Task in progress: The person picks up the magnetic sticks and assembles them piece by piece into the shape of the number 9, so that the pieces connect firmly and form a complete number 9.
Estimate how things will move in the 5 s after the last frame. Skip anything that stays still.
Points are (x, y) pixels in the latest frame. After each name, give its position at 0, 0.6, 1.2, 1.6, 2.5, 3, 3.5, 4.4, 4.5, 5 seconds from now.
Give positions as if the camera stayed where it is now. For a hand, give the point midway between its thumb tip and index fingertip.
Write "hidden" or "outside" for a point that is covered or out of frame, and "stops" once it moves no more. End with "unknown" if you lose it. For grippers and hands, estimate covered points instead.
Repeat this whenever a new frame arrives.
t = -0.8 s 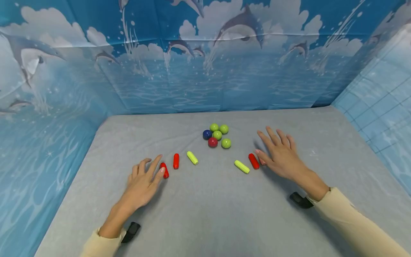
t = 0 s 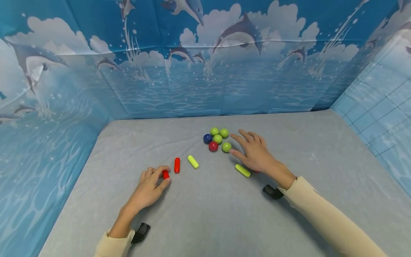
red magnetic stick: (166, 174) (164, 176) (163, 176) (163, 177) (163, 176) (161, 174) (191, 177) (210, 174) (211, 174) (213, 175)
green magnetic ball: (227, 147) (226, 147) (226, 148) (228, 162) (224, 176) stops
left hand: (177, 176) (174, 178) (173, 179) (172, 180) (168, 179) (167, 178) (195, 179) (212, 176) (213, 176) (216, 177)
right hand: (237, 143) (230, 146) (230, 148) (232, 164) (226, 179) stops

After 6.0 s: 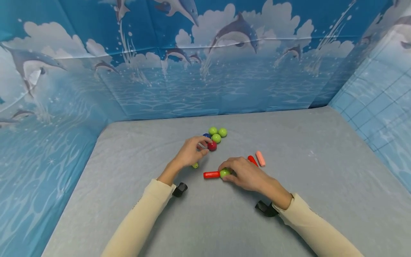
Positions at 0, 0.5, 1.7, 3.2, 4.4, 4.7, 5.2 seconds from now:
dark red magnetic ball: (212, 146) (212, 147) (209, 151) (198, 176) stops
left hand: (217, 147) (218, 145) (219, 151) (209, 178) (185, 164) stops

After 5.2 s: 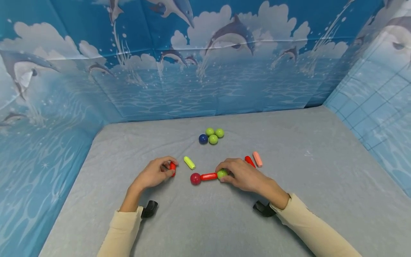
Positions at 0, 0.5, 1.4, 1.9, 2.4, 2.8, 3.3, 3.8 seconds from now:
red magnetic stick: (173, 168) (180, 169) (195, 194) stops
left hand: (182, 168) (188, 168) (205, 193) (204, 184) (203, 183) (203, 182) stops
right hand: (224, 177) (224, 178) (224, 177) (223, 177) (224, 165) (230, 135) stops

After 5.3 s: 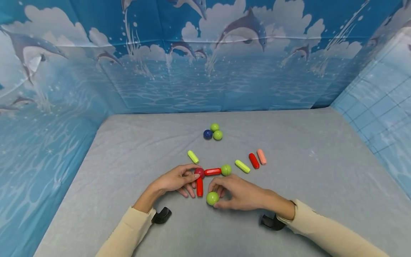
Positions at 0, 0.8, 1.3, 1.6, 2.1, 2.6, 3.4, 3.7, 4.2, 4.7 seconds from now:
green magnetic ball: (213, 198) (202, 203) (198, 202) stops
right hand: (217, 201) (208, 205) (213, 203) (223, 190) (243, 167) (262, 154) (266, 155) stops

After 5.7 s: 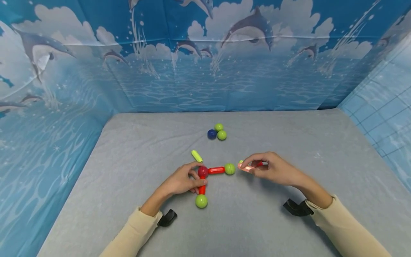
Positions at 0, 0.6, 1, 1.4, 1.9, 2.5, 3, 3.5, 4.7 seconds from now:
pink magnetic stick: (247, 168) (231, 188) (224, 195) (220, 201) stops
left hand: (212, 174) (213, 174) (213, 174) (212, 173) (212, 173) (212, 173) (212, 173) (216, 179) (214, 198)
right hand: (253, 170) (237, 188) (229, 196) (226, 202) (224, 203) (224, 203) (225, 202) (226, 203) (230, 160)

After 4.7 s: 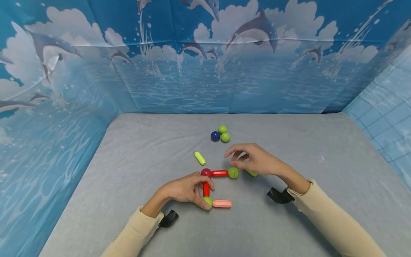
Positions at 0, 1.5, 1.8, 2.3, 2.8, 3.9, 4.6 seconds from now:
green magnetic ball: (225, 137) (227, 139) (228, 140) (230, 141) (237, 142) (240, 188) (237, 204)
right hand: (234, 161) (233, 139) (234, 140) (236, 141) (241, 142) (243, 191) (240, 207)

